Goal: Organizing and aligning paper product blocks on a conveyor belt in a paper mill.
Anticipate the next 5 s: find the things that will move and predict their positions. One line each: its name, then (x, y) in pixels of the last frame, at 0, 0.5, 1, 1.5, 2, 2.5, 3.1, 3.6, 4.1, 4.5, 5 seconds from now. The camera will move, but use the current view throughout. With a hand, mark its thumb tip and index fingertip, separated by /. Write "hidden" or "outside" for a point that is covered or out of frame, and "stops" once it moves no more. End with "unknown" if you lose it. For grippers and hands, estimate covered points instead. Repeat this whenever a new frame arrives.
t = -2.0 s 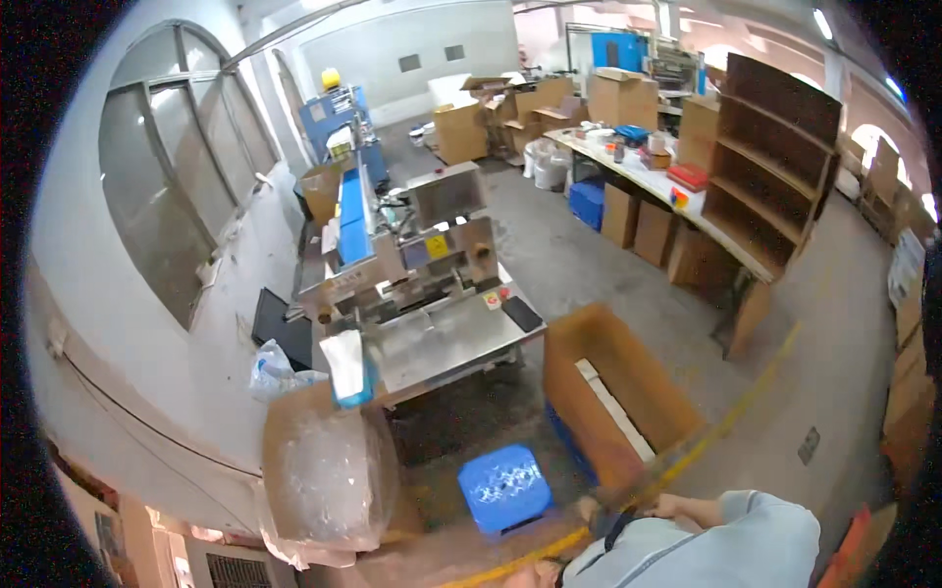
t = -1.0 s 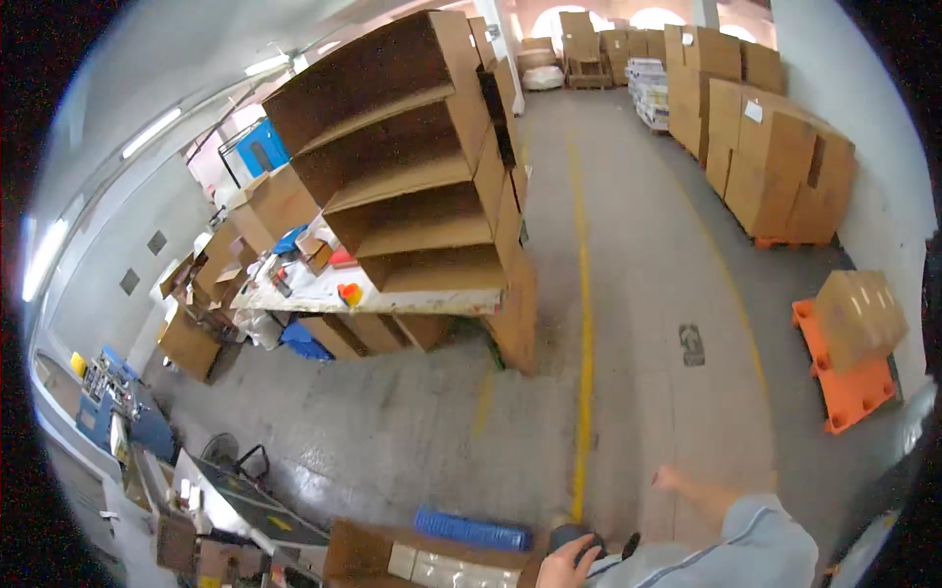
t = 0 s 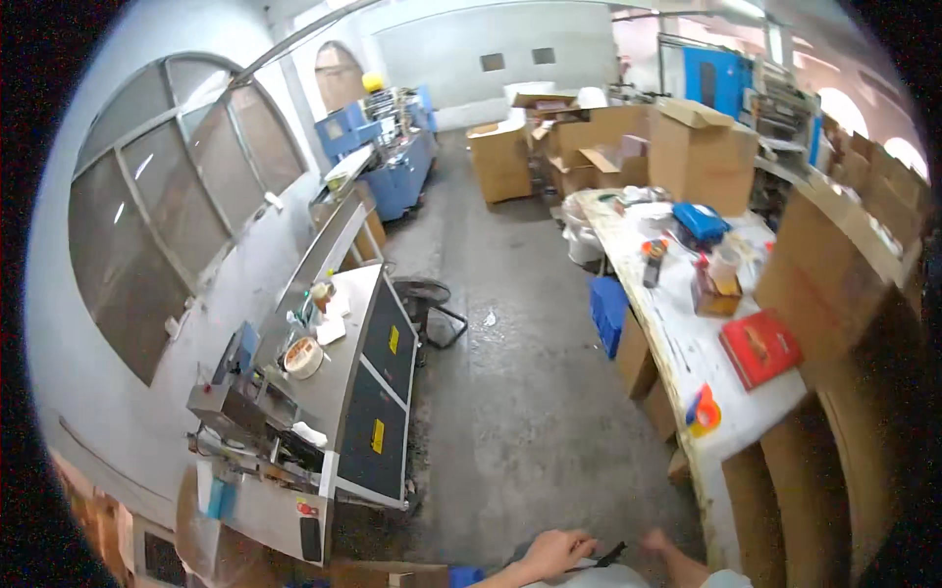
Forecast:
tape-wrapped cylindrical weight: hidden hidden hidden (343, 173) (343, 173) (343, 173) (343, 173) (343, 174) (342, 164) (362, 154) (357, 161)
left hand: (602, 543)/(589, 543) (553, 357)/(553, 358) (518, 233)/(519, 244) (482, 191)/(484, 198) (439, 161)/(441, 166) (400, 158)/(400, 161) (336, 179)/(333, 185) (333, 181)/(331, 186) (339, 178)/(338, 183) (347, 164)/(340, 170) (345, 169)/(340, 173)
right hand: (640, 537)/(646, 539) (607, 392)/(611, 395) (577, 322)/(584, 328) (515, 227)/(517, 231) (502, 223)/(507, 225) (445, 182)/(447, 185) (409, 173)/(412, 176) (348, 167)/(341, 167) (346, 159)/(338, 159) (361, 145)/(357, 152) (356, 153)/(351, 161)

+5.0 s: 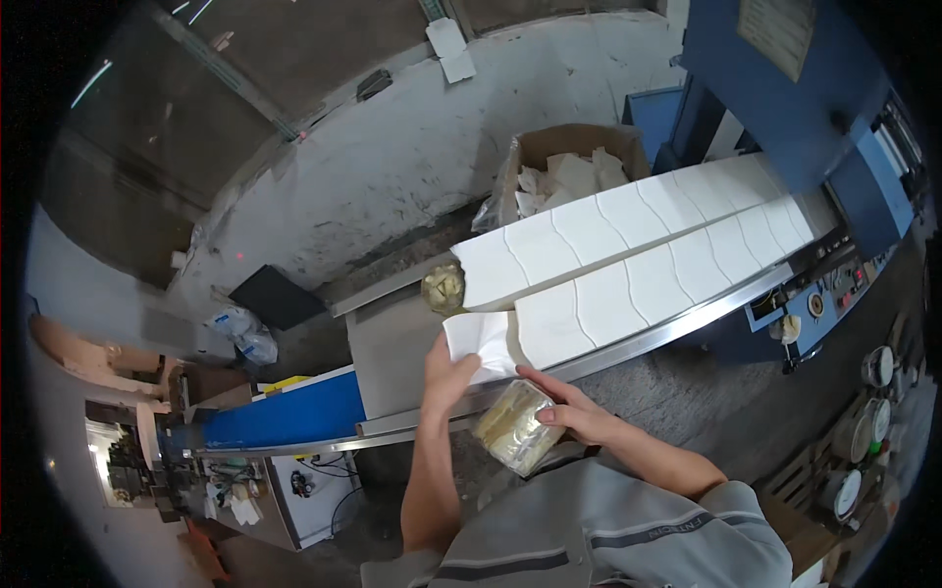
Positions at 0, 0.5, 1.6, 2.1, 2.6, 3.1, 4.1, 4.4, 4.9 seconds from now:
tape-wrapped cylindrical weight: (518, 426) (534, 410) (594, 418) (572, 411) (579, 410) (624, 411) (617, 391) (620, 388) (668, 382)
white paper napkin block: (480, 345) (377, 392) (354, 393) stops
white paper napkin block: (548, 325) (548, 325) (539, 324) (439, 372) (412, 381) (401, 379) stops
white paper napkin block: (605, 303) (605, 303) (605, 303) (605, 303) (605, 303) (597, 299) (464, 362) stops
left hand: (476, 358)/(468, 330) (354, 404)/(364, 381) (549, 340)/(513, 311) (420, 386)/(412, 359) (506, 371)/(492, 368) (615, 317)/(554, 294) (515, 355)/(507, 331) (552, 366)/(537, 355) (663, 302)/(600, 283)
right hand: (545, 419)/(525, 373) (530, 403)/(529, 364) (629, 396)/(591, 370) (595, 392)/(568, 365) (603, 392)/(575, 370) (662, 392)/(626, 374) (650, 372)/(615, 341) (650, 374)/(619, 339) (711, 358)/(663, 337)

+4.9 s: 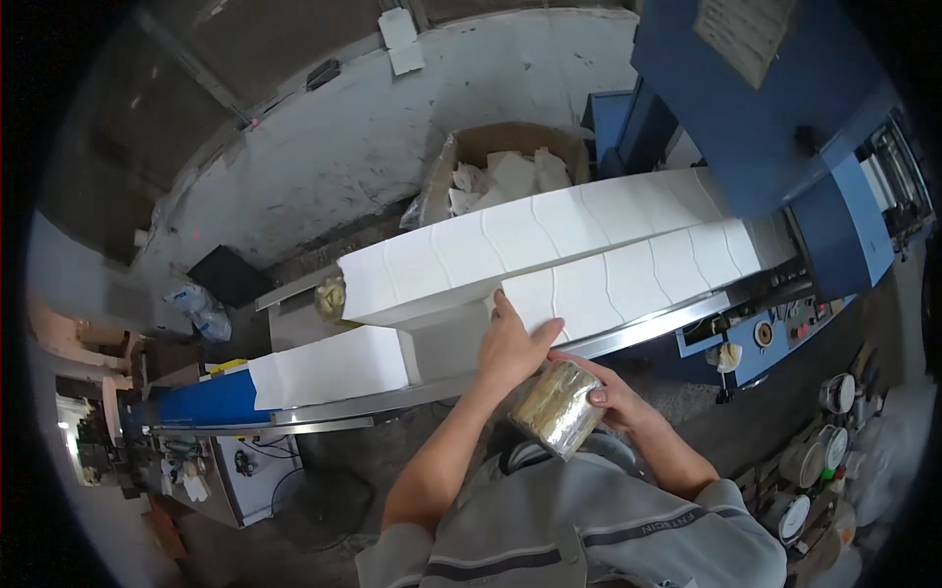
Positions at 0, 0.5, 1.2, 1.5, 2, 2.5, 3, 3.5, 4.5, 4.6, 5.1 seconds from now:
tape-wrapped cylindrical weight: (559, 407) (564, 399) (565, 382) (560, 384) (622, 382) (594, 372) (601, 367) (664, 371) (574, 307) (574, 305) (619, 293)
white paper napkin block: (528, 301) (519, 306) (417, 346) stops
white paper napkin block: (583, 295) (583, 295) (583, 295) (583, 295) (582, 283) (517, 316) (479, 327) (487, 322) stops
white paper napkin block: (634, 281) (634, 281) (634, 281) (634, 281) (634, 281) (634, 281) (634, 281) (644, 265) (438, 349) (433, 365) (446, 405)
left hand: (562, 324)/(501, 297) (530, 328)/(486, 292) (489, 356)/(482, 346) (536, 317)/(523, 324) (590, 304)/(554, 271) (491, 331)/(485, 308) (542, 342)/(539, 328) (643, 284)/(588, 261) (403, 379)/(388, 338) (401, 397)/(389, 354) (440, 416)/(440, 361)
right hand: (596, 395)/(556, 361) (599, 381)/(559, 350) (600, 363)/(565, 336) (594, 371)/(560, 341) (652, 371)/(613, 338) (630, 353)/(593, 328) (636, 347)/(600, 329) (704, 357)/(656, 335) (589, 323)/(605, 272) (581, 325)/(601, 268) (585, 351)/(588, 328)

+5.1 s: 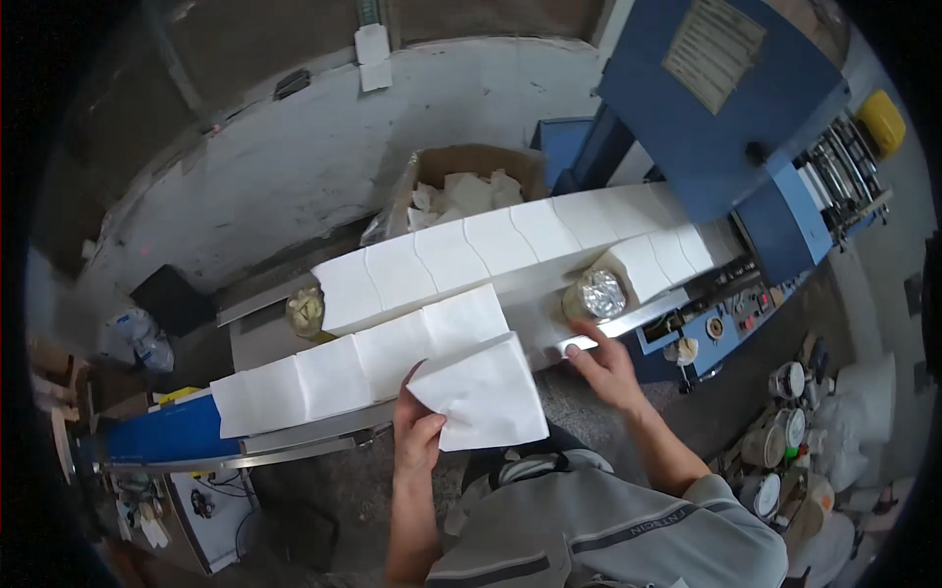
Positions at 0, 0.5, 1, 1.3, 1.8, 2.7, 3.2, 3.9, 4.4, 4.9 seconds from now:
white paper napkin block: (480, 395) (589, 433) (642, 489) (530, 542) outside (111, 446) (119, 447) (82, 474) hidden hidden
left hand: (443, 422)/(434, 366) (532, 443)/(522, 402) (567, 515)/(521, 455) (488, 542)/(447, 500) (331, 572)/(305, 541) (263, 563)/(266, 563) (220, 546)/(227, 550) (211, 519)/(209, 510) (221, 419)/(244, 412) (237, 411)/(250, 404)
right hand: (576, 344)/(574, 324) (600, 401)/(570, 401) (614, 517)/(618, 423) (532, 522)/(535, 448) (337, 565)/(316, 505) (137, 437)/(142, 419) (136, 440)/(144, 427) (184, 465)/(192, 458) (438, 398)/(454, 380) (487, 310)/(509, 321)

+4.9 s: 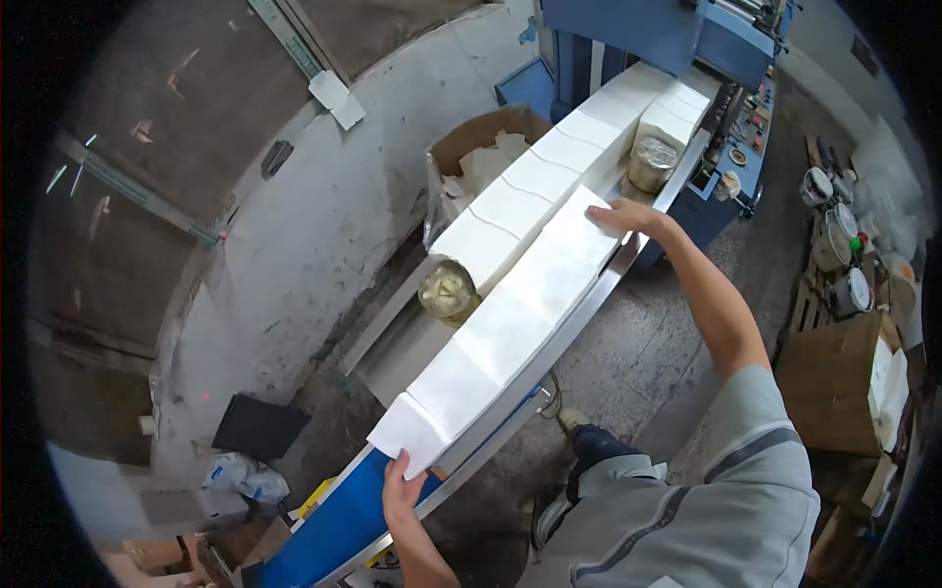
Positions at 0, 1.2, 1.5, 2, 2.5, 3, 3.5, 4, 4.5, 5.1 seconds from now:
white paper napkin block: (409, 435) outside outside outside stops
white paper napkin block: (455, 387) (455, 387) (455, 387) (455, 387) (455, 387) (455, 387) (455, 387) (429, 408) (345, 531) outside
left hand: (406, 453)/(413, 442) outside outside outside outside outside (396, 501)/(396, 486) (412, 437)/(428, 422) (374, 537)/(354, 515) outside
right hand: (592, 213)/(605, 222) outside/(310, 584) (268, 579)/(269, 570) outside/(265, 583) (277, 584)/(282, 583) (318, 550)/(325, 546) (477, 359)/(478, 341) (574, 227)/(585, 238) (390, 425)/(385, 402) outside

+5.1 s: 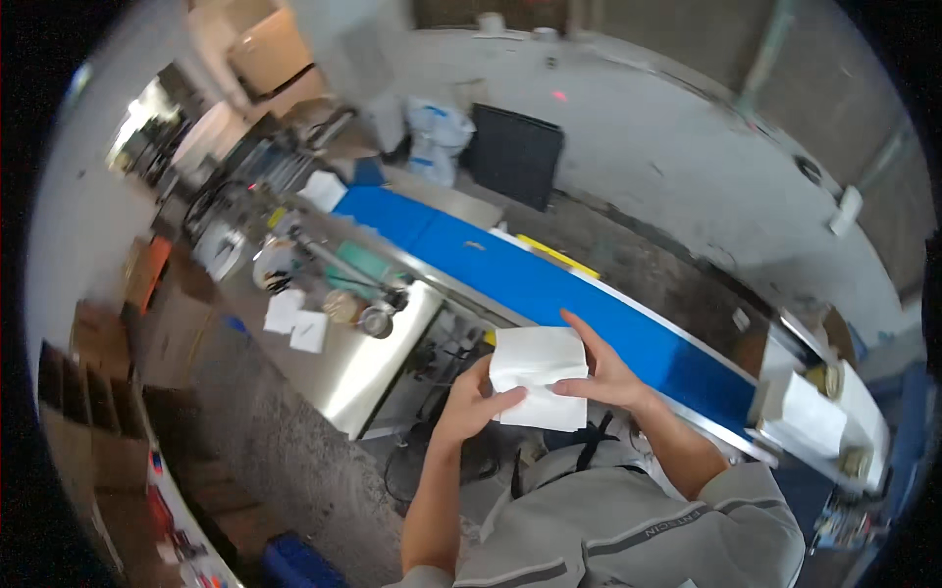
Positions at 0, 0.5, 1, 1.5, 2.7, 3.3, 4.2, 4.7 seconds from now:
white paper napkin block: (539, 378) (374, 192) (346, 198) (360, 192) stops
white paper napkin block: (792, 409) hidden hidden hidden (784, 393) (791, 406) (774, 389) (769, 391)
left hand: (525, 392)/(516, 359) (391, 389)/(356, 388) (402, 400)/(358, 392) (388, 400)/(361, 392) (792, 400)/(784, 376) (812, 397)/(808, 395) (795, 385)/(779, 386) (771, 365)/(735, 360)
right hand: (563, 394)/(567, 315) (397, 200)/(404, 198) (361, 197)/(376, 199) (476, 270)/(474, 275) (834, 404)/(840, 391) (829, 412)/(833, 394) (807, 408)/(823, 392) (845, 419)/(833, 422)

